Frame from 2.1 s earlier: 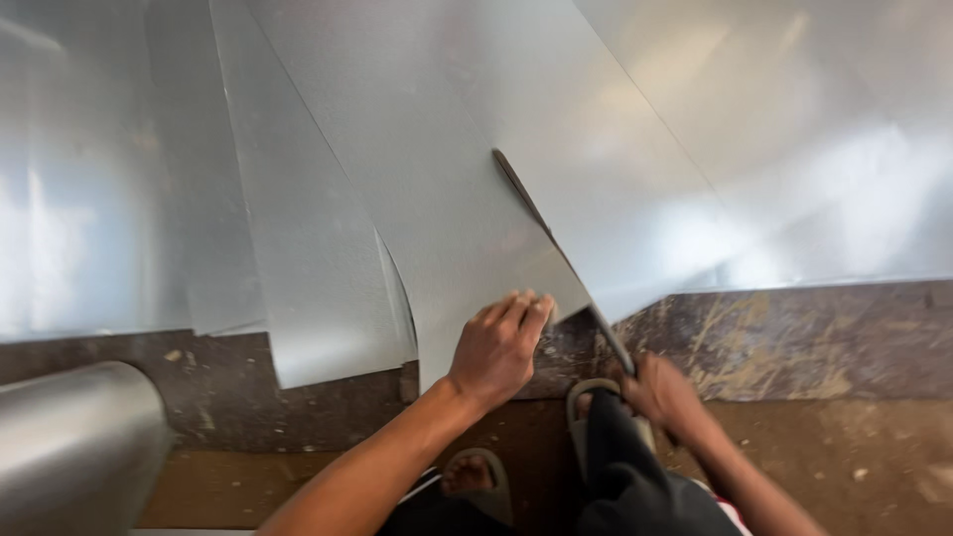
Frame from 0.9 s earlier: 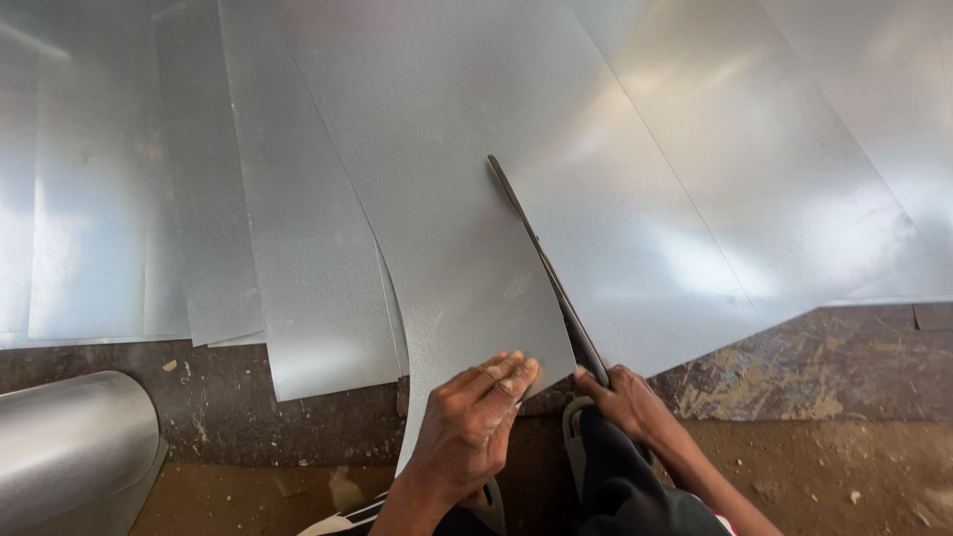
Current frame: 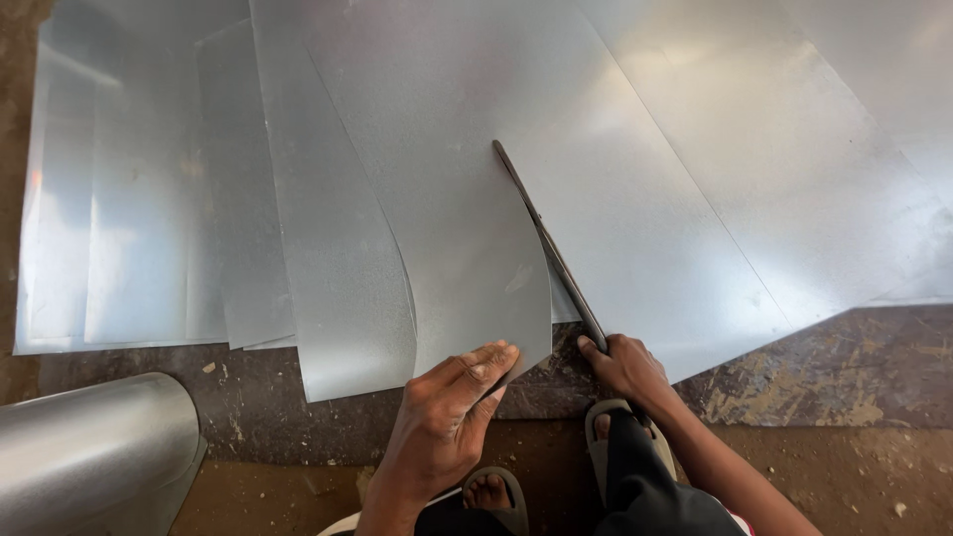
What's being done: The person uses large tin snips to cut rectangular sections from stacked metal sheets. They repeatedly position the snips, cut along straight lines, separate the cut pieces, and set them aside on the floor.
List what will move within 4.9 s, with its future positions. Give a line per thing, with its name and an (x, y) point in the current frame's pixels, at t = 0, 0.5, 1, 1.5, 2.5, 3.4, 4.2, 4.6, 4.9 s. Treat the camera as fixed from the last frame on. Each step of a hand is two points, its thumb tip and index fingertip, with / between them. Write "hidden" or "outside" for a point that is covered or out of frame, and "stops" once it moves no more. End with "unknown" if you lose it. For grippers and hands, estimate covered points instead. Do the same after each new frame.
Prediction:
large tin snips: (551, 247) (535, 221) (520, 198) (544, 225) (612, 322) (574, 273) (579, 272) (578, 271) (556, 242)
large metal sheet: (685, 164) (687, 151) (687, 151) (687, 151) (724, 242) (702, 247) stops
long metal strip: (447, 231) (443, 206) (433, 200) (426, 235) (422, 324) (397, 329) (376, 333) (379, 332) (362, 321)
left hand: (504, 388)/(517, 354) (483, 385)/(497, 347) (468, 389)/(479, 352) (407, 265)/(404, 243) (545, 309)/(545, 318) (530, 303)/(524, 312) (516, 307)/(507, 307) (523, 312)/(514, 312) (507, 302)/(498, 308)
right hand: (582, 340)/(604, 368) (565, 311)/(579, 335) (545, 279)/(568, 302) (577, 309)/(594, 333) (665, 447)/(674, 446) (606, 365)/(626, 374) (622, 395)/(649, 409) (624, 374)/(647, 403) (600, 345)/(624, 362)

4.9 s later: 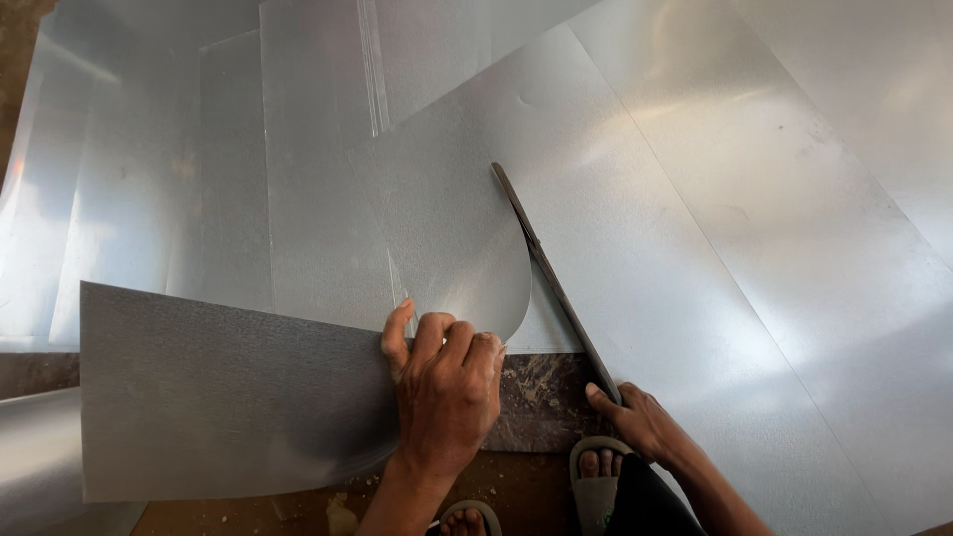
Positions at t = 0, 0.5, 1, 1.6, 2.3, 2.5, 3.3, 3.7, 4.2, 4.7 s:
large tin snips: (551, 277) (552, 278) (540, 262) (529, 242) (535, 252) (523, 229) (515, 214) (521, 227) (516, 230) (483, 292)
long metal strip: (350, 357) (339, 364) (339, 358) (338, 373) (314, 395) (300, 393) (283, 398) (287, 397) (282, 410) (354, 281)
left hand: (502, 345)/(493, 351) (496, 349)/(489, 351) (492, 344)/(481, 338) (485, 342)/(479, 349) (472, 347)/(461, 348) (460, 343)/(453, 351) (450, 345)/(442, 353) (433, 327)/(421, 329) (424, 341)/(411, 346) (308, 366)/(305, 362)
right hand: (590, 387)/(613, 404) (585, 375)/(604, 408) (563, 353)/(580, 379) (554, 326)/(578, 339) (548, 302)/(567, 330) (539, 291)/(559, 317) (526, 269)/(548, 289) (535, 276)/(552, 292) (525, 269)/(542, 292) (512, 385)/(536, 381)

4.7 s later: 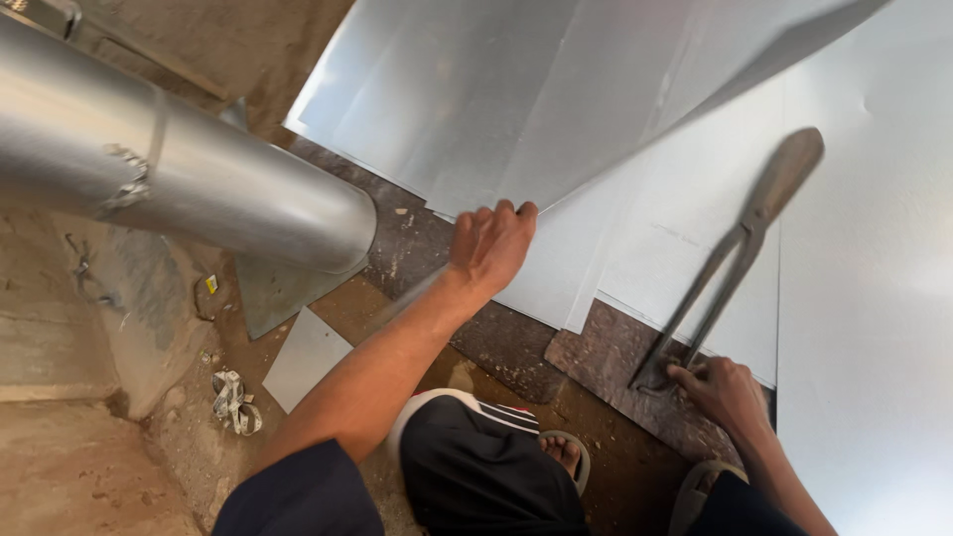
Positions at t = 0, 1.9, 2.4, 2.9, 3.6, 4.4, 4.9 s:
large tin snips: (737, 250) (724, 256) (724, 256) (724, 256) (724, 256) (690, 334) (805, 373)
large metal sheet: (871, 268) (871, 268) (919, 295) outside (870, 254) (778, 147) (855, 172)
long metal strip: (596, 179) (597, 120) (592, 148) stops
left hand: (517, 232)/(514, 228) (637, 294)/(646, 276) (813, 355)/(744, 342) (836, 393)/(814, 369) (694, 279)/(687, 264) (694, 257)/(699, 261) (729, 268)/(745, 272)

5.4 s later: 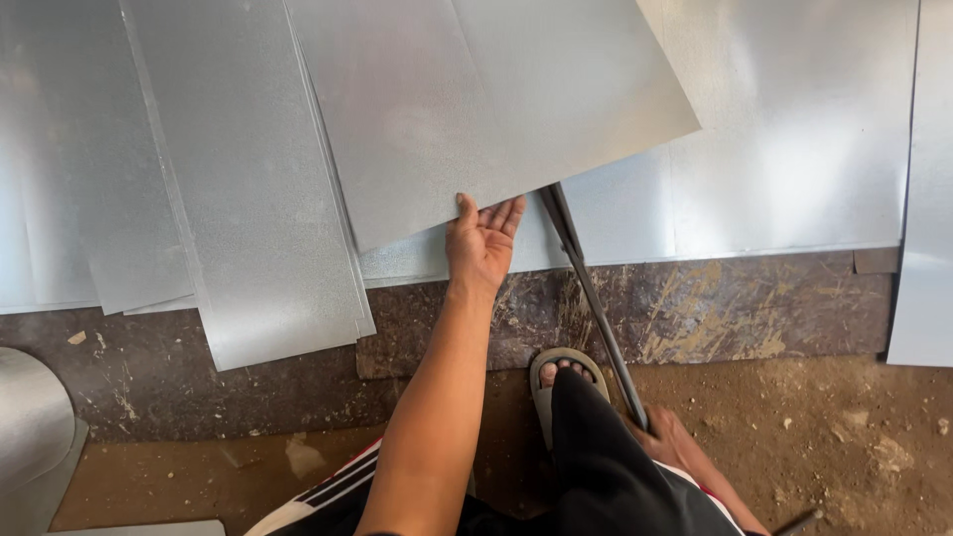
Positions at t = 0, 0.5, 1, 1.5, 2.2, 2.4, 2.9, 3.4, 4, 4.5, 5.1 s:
large tin snips: (584, 283) (601, 306) (596, 297) (592, 294) (593, 293) (594, 276) (596, 258) (585, 221) (572, 190) (566, 183) (543, 160)
large metal sheet: (484, 89) (508, 111) (519, 113) (523, 111) (522, 99) (524, 88) (530, 72) (535, 47) (547, 24) (542, 11) (573, 3)
left hand: (466, 198)/(486, 190) (495, 214)/(513, 213) (496, 215)/(514, 215) (496, 214)/(516, 215) (495, 214)/(512, 215) (493, 211)/(511, 212) (490, 208)/(509, 209) (482, 201)/(499, 204) (482, 202)/(501, 204) (483, 202)/(501, 202) (518, 227)/(505, 210)
right hand: (620, 413)/(639, 432) (626, 445)/(628, 433) (610, 429)/(618, 434) (608, 429)/(618, 444) (609, 423)/(629, 451) (600, 401)/(608, 413) (591, 382)/(607, 407) (564, 334)/(582, 371) (546, 301)/(561, 336) (543, 288)/(556, 318) (535, 274)/(543, 288)

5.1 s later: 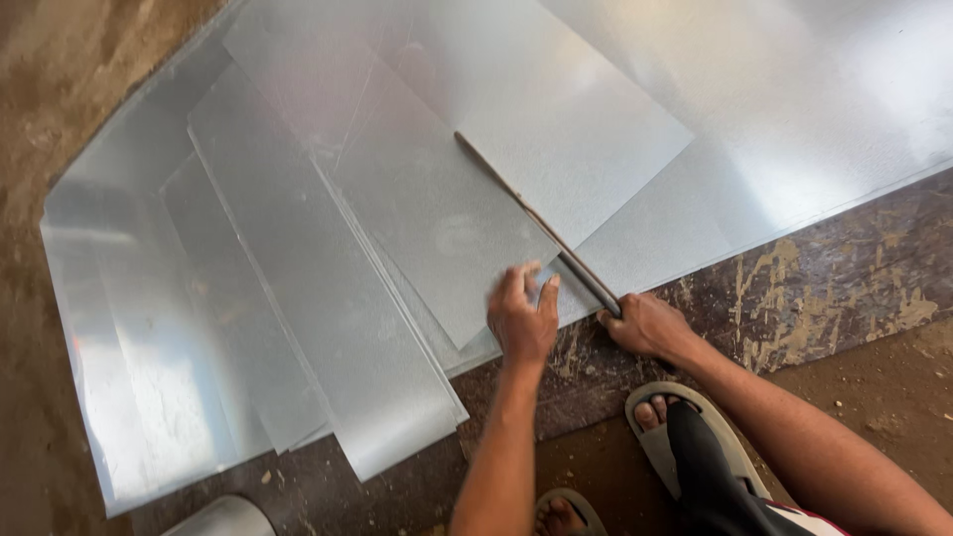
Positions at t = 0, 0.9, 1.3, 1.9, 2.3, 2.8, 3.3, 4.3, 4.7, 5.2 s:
large tin snips: (543, 228) (564, 253) (545, 239) (532, 226) (524, 220) (510, 202) (600, 260) (640, 293) (635, 284) (625, 273)
large metal sheet: (469, 141) (579, 163) (587, 163) (610, 162) (610, 162) (610, 162) (668, 199) (687, 204) (665, 186) (665, 186)
long metal strip: hidden (454, 224) (448, 222) (442, 227) (443, 224) (436, 217) (440, 250) (476, 326) (472, 328) (462, 338)
left hand: (558, 285)/(541, 274) (528, 336)/(544, 298) (519, 344)/(541, 305) (505, 351)/(527, 313) (505, 352)/(526, 315) (504, 355)/(515, 322) (380, 349)/(348, 321) (577, 305)/(576, 313) (565, 308)/(568, 320) (570, 315)/(570, 337)
right hand: (602, 317)/(620, 325) (625, 350)/(652, 370) (597, 324)/(622, 350) (582, 305)/(606, 333) (578, 307)/(600, 320) (561, 282)/(579, 297) (677, 360)/(700, 379) (733, 436)/(762, 434) (727, 422)/(762, 430) (717, 424)/(717, 403)

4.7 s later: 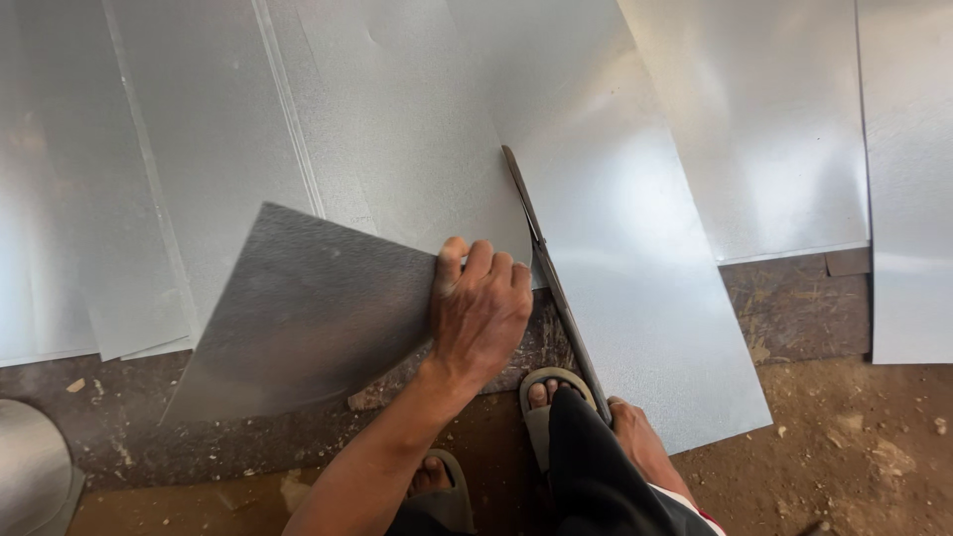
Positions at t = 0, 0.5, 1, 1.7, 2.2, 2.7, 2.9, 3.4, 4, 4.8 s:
large tin snips: (552, 280) (550, 266) (542, 256) (534, 230) (520, 202) (509, 170) (507, 170) (498, 146) (504, 140) (498, 106)
long metal strip: (410, 268) (397, 275) (392, 275) (383, 269) (377, 263) (371, 258) (368, 254) (375, 258) (395, 260) (407, 272)
left hand: (508, 276)/(506, 288) (512, 283)/(507, 304) (496, 278)/(497, 290) (486, 286)/(486, 291) (481, 287)/(480, 293) (471, 289)/(472, 298) (463, 285)/(461, 291) (465, 302)/(461, 312) (474, 314)/(467, 312) (465, 321)/(453, 322)
right hand: (591, 416)/(613, 428) (585, 415)/(589, 398) (563, 373)/(578, 398) (557, 343)/(578, 369) (539, 308)/(554, 334) (530, 268)/(549, 295) (527, 275)/(543, 304) (521, 241)/(536, 267) (525, 228)/(535, 254) (510, 180)/(525, 215)

